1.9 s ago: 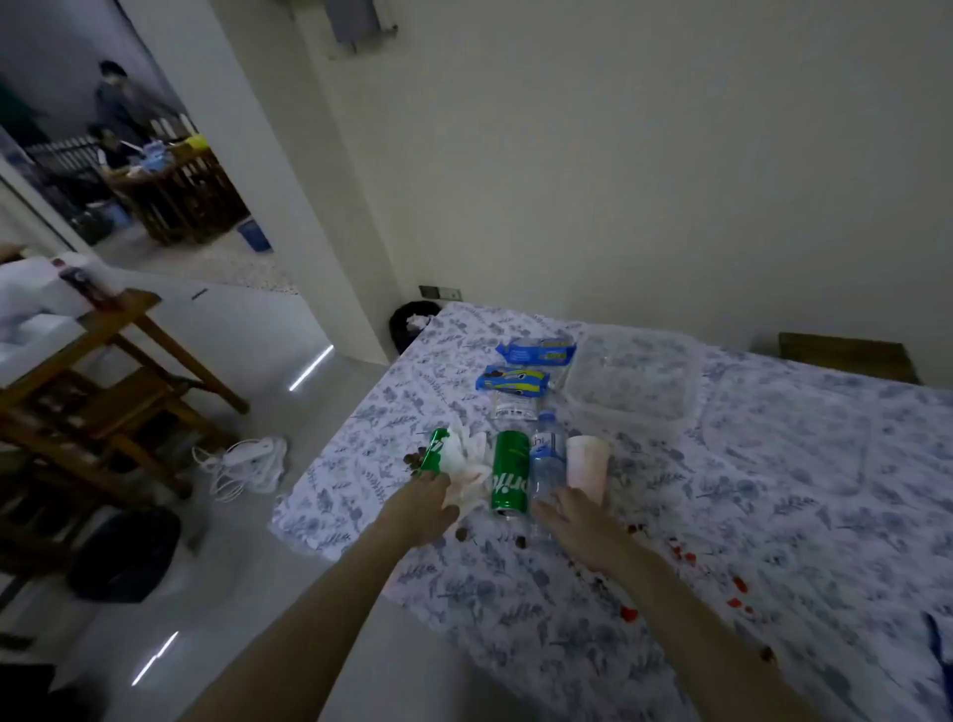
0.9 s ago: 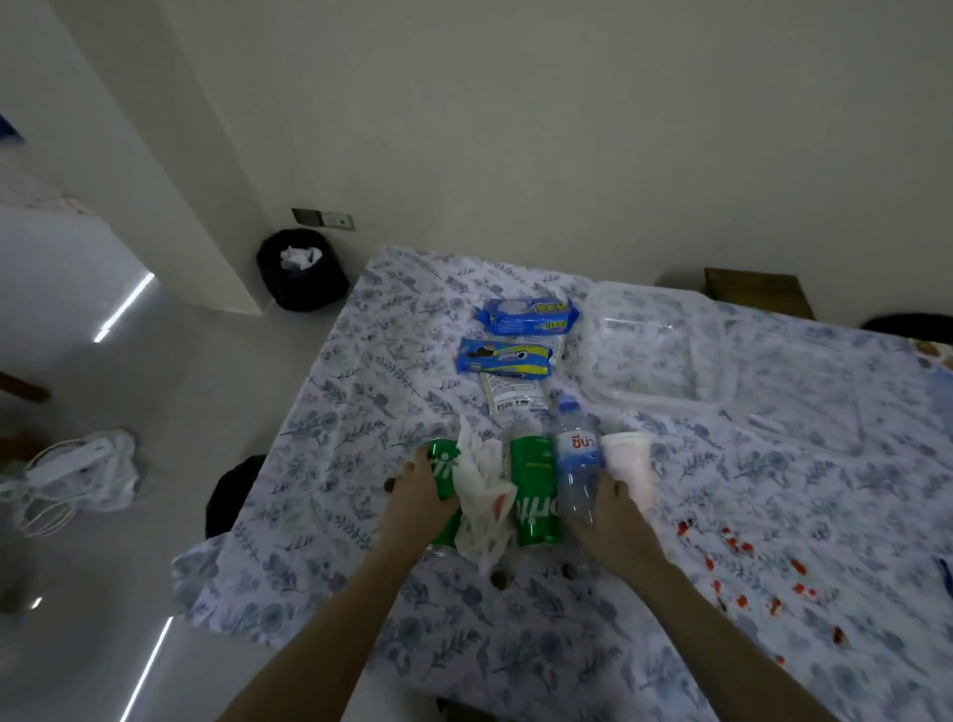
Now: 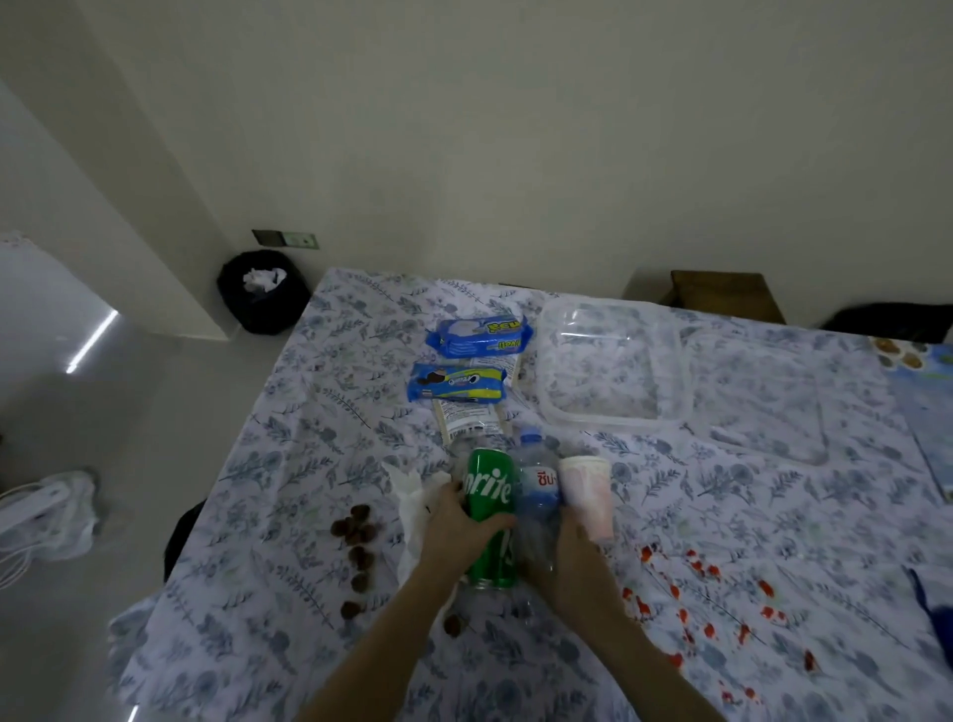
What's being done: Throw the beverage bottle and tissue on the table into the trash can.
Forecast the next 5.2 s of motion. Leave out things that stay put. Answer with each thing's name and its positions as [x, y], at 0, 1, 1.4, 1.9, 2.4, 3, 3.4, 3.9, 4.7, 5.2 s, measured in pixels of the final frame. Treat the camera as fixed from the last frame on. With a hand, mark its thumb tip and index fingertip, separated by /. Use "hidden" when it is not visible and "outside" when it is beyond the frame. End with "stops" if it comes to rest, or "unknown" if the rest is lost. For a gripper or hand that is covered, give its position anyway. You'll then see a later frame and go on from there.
green Sprite can: [490, 514] [481, 523] [275, 578] outside [29, 554] [207, 546] [186, 534] hidden hidden hidden
green Sprite can: [482, 529] [461, 552] [284, 590] outside [30, 573] [207, 562] [189, 552] hidden hidden hidden
clear plastic water bottle: [538, 499] [504, 490] [346, 507] [45, 620] [111, 535] [234, 550] hidden hidden hidden hidden
crumpled white tissue: [417, 514] [417, 514] [417, 514] [417, 514] [417, 514] [417, 514] [417, 514] [417, 514] [417, 514] [457, 528]
left hand: [518, 519]/[475, 491] [474, 514]/[468, 504] [264, 577]/[324, 540] outside/[15, 610] [48, 543]/[79, 542] [208, 538]/[219, 549] [176, 534]/[186, 533] [148, 445]/[159, 449] [357, 599]/[361, 564] [454, 545]/[431, 468]
right hand: [519, 552]/[545, 518] [496, 532]/[510, 479] [317, 563]/[350, 473] outside/[34, 607] [70, 556]/[114, 528] [209, 539]/[235, 530] [183, 531]/[204, 522] [161, 457]/[179, 441] [441, 694]/[459, 655] [524, 582]/[536, 555]

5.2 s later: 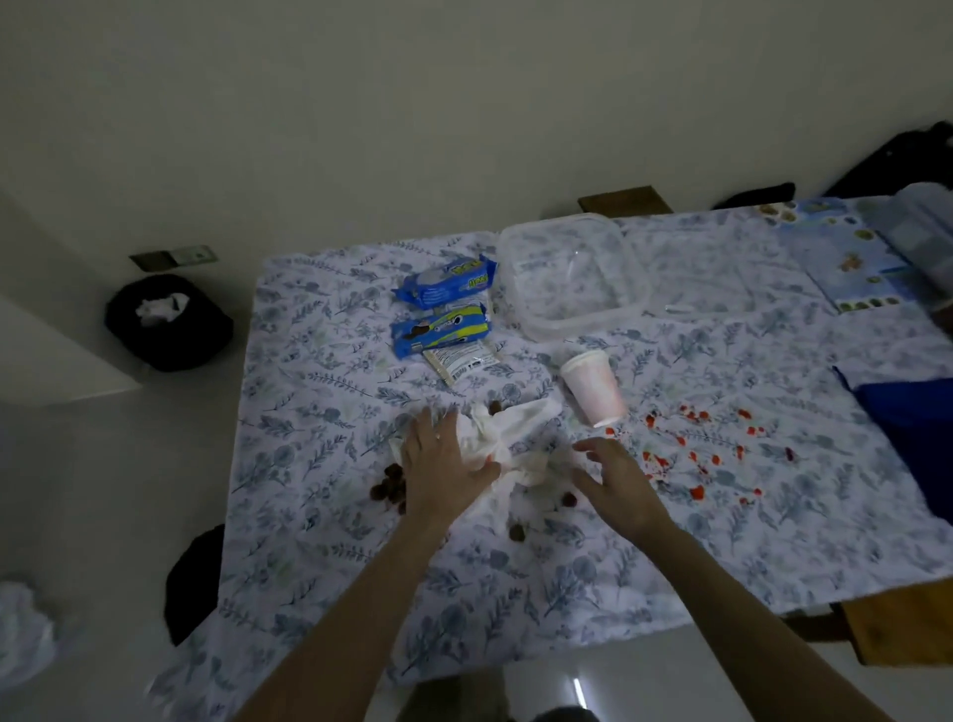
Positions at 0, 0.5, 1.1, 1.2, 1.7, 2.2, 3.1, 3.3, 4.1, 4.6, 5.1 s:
crumpled white tissue: [494, 450] [503, 452] [481, 427] [487, 438] [472, 435] [481, 446] [57, 661] [5, 692] [121, 603] [199, 599] hidden
pale pink paper cup: [594, 387] [581, 384] [561, 411] [558, 413] [556, 412] [540, 419] [147, 603] [105, 627] [171, 572] [220, 579] hidden
left hand: [500, 462]/[452, 406] [505, 486]/[506, 447] [481, 449]/[472, 429] [515, 471]/[478, 442] [477, 424]/[468, 440] [474, 439]/[456, 436] [55, 647]/[64, 623] outside/[4, 656] [117, 596]/[122, 589] [195, 594]/[201, 599] [150, 534]/[159, 530]
right hand: [572, 468]/[573, 446] [556, 393]/[582, 338] [550, 409]/[553, 360] [549, 413]/[548, 363] [547, 412]/[548, 365] [530, 418]/[531, 369] [110, 632]/[124, 557] [61, 662]/[81, 584] [135, 580]/[168, 527] [202, 587]/[234, 538] [162, 521]/[189, 484]

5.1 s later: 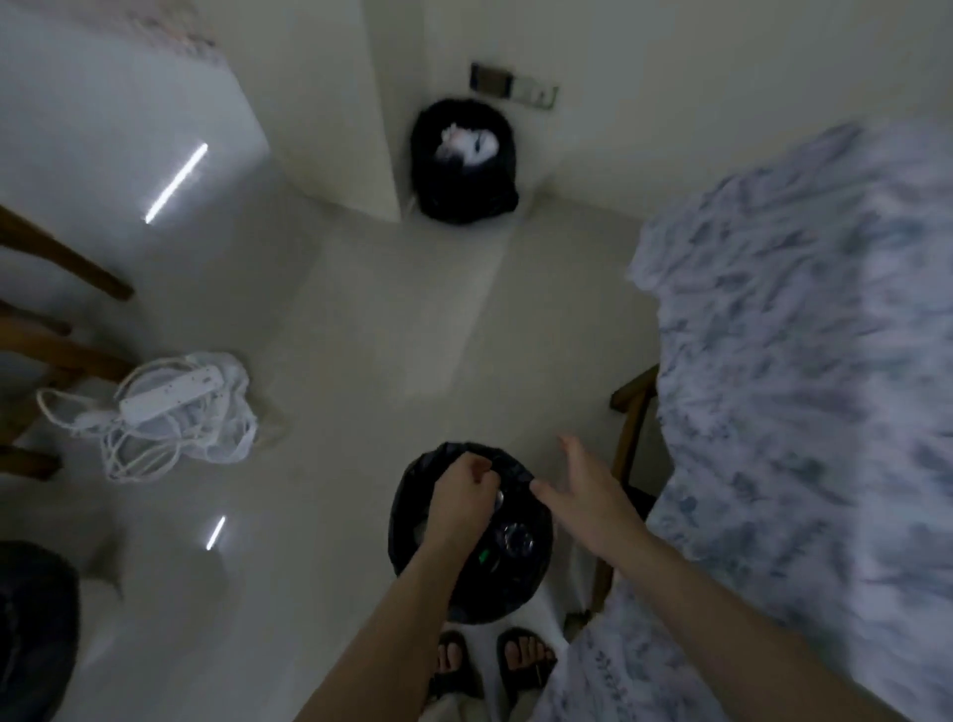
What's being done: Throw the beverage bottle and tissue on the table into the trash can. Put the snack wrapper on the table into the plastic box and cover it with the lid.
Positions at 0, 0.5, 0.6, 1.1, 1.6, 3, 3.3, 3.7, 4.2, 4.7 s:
left hand: [491, 470]/[489, 462] outside outside unknown
right hand: [532, 471]/[560, 428] outside unknown

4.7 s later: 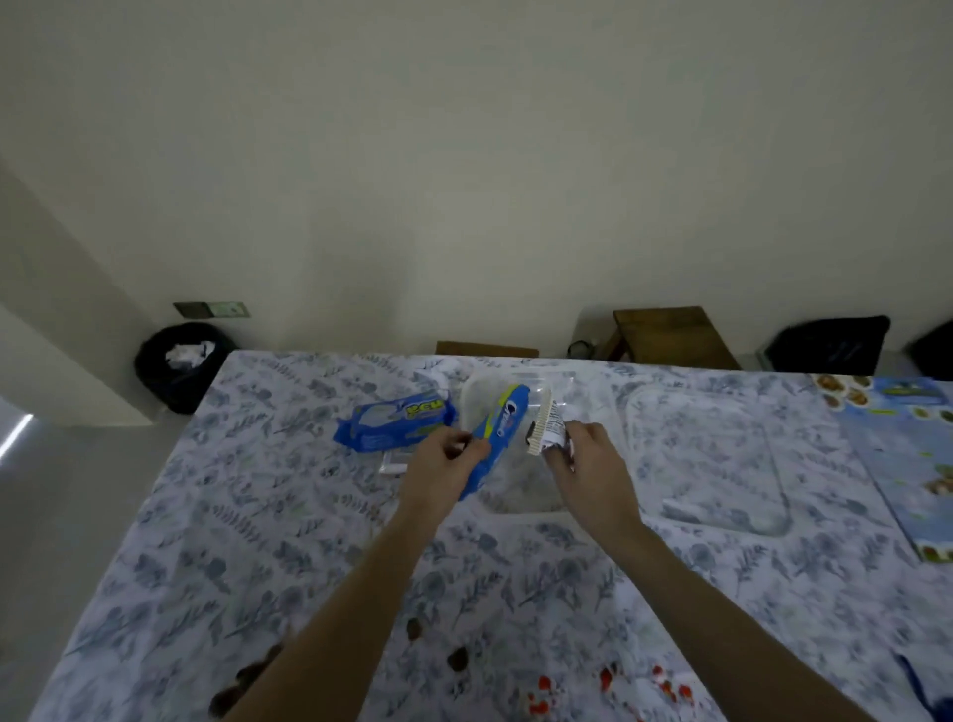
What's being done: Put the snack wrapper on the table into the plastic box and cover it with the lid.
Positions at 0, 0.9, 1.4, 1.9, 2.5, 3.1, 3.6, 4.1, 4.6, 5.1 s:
blue and yellow cookie packet: [494, 436] [507, 461] [507, 461] [507, 461] [507, 461] hidden hidden hidden hidden hidden
clear snack packet with white label: [548, 421] [563, 485] [563, 485] [563, 485] [563, 485] [563, 485] [563, 485] [563, 485] [563, 485] hidden
blue snack pack with yellow lettering: [395, 421] [397, 423] [378, 433] [342, 452] [513, 429] [500, 432] [505, 439] stops
clear snack packet with white label: [396, 460] [396, 460] [404, 448] [401, 452] [559, 432] stops
clear plastic lid: [704, 457] [704, 457] [704, 457] [704, 457] [704, 457] [704, 457] [704, 457] [708, 457] [657, 307] [545, 435]
left hand: [485, 437]/[476, 442] [393, 435]/[394, 410] [357, 473]/[353, 435] [330, 456]/[337, 458] [521, 434]/[516, 455] [534, 460]/[519, 426] [547, 468]/[527, 431] [532, 493]/[507, 453] [516, 433]/[502, 412] [483, 447]/[465, 443]
right hand: [549, 441]/[557, 436] [463, 444]/[466, 417] [411, 458]/[406, 433] [387, 472]/[401, 438] [557, 410]/[585, 414] [580, 477]/[592, 425] [645, 479]/[643, 473] [656, 506]/[656, 481] [721, 317]/[719, 322] [637, 471]/[633, 500]

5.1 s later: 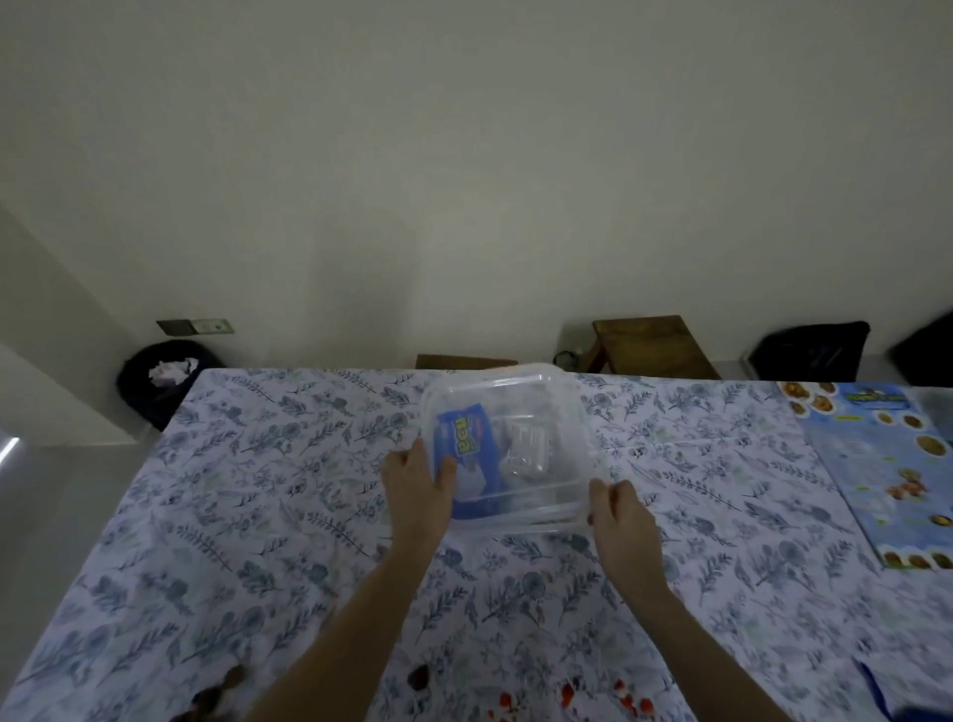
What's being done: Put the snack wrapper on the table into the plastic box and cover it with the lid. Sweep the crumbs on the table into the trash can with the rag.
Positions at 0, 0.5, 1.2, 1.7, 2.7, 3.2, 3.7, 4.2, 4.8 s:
left hand: [446, 459]/[430, 456] [446, 454]/[417, 415] [471, 437]/[440, 399] [473, 450]/[438, 413] [471, 466]/[437, 422] [682, 689]/[683, 678] outside outside outside
right hand: [595, 481]/[593, 510] [554, 452]/[589, 420] [529, 430]/[569, 391] [529, 460]/[569, 419] [540, 477]/[580, 432] outside/[815, 716] outside outside outside

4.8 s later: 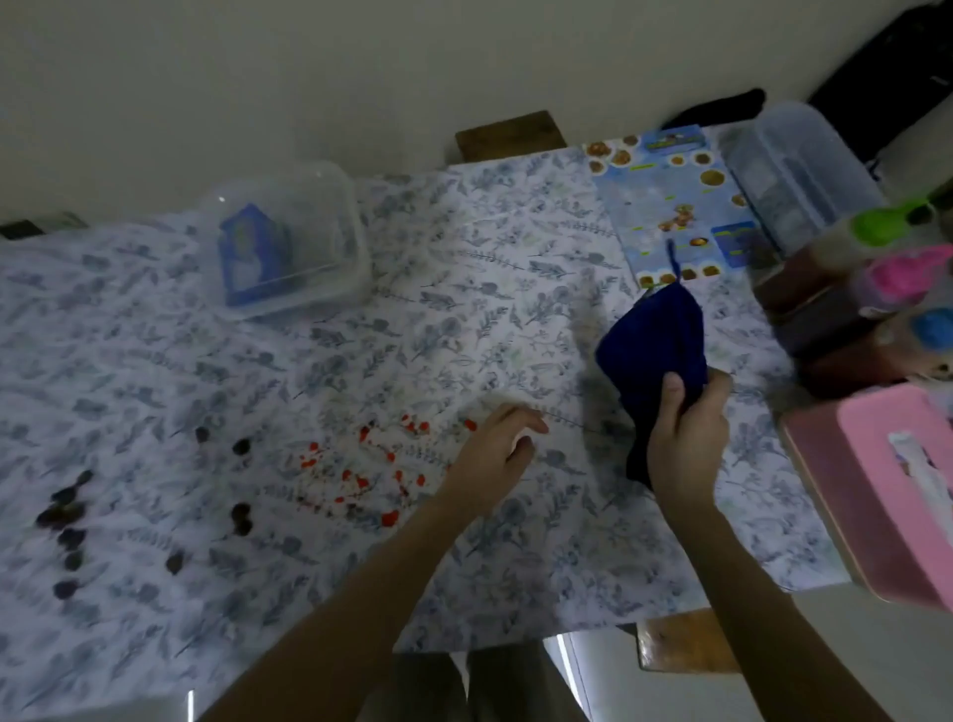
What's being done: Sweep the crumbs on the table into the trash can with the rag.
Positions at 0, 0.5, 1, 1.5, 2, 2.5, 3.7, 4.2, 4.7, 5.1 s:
dark blue rag: [655, 365] [319, 395] [257, 424] [246, 458] [167, 463] [142, 452] [131, 461] [225, 475] [209, 511] [117, 470]
brown crumbs: [67, 524] [67, 524] [67, 524] [67, 524] [73, 522] [37, 533] [85, 524] [87, 518] [87, 518] [71, 523]
left hand: [525, 433]/[541, 429] [219, 491]/[239, 474] [18, 536]/[30, 513] [12, 549]/[1, 517] [13, 550]/[2, 519] [11, 553]/[13, 523] outside outside outside outside
right hand: [675, 374]/[685, 377] [290, 397]/[304, 394] [192, 469]/[223, 446] [184, 514]/[197, 449] [98, 470]/[130, 468] [52, 472]/[113, 441] [27, 475]/[80, 447] [140, 465]/[183, 479] [106, 512]/[176, 507] [30, 460]/[65, 466]

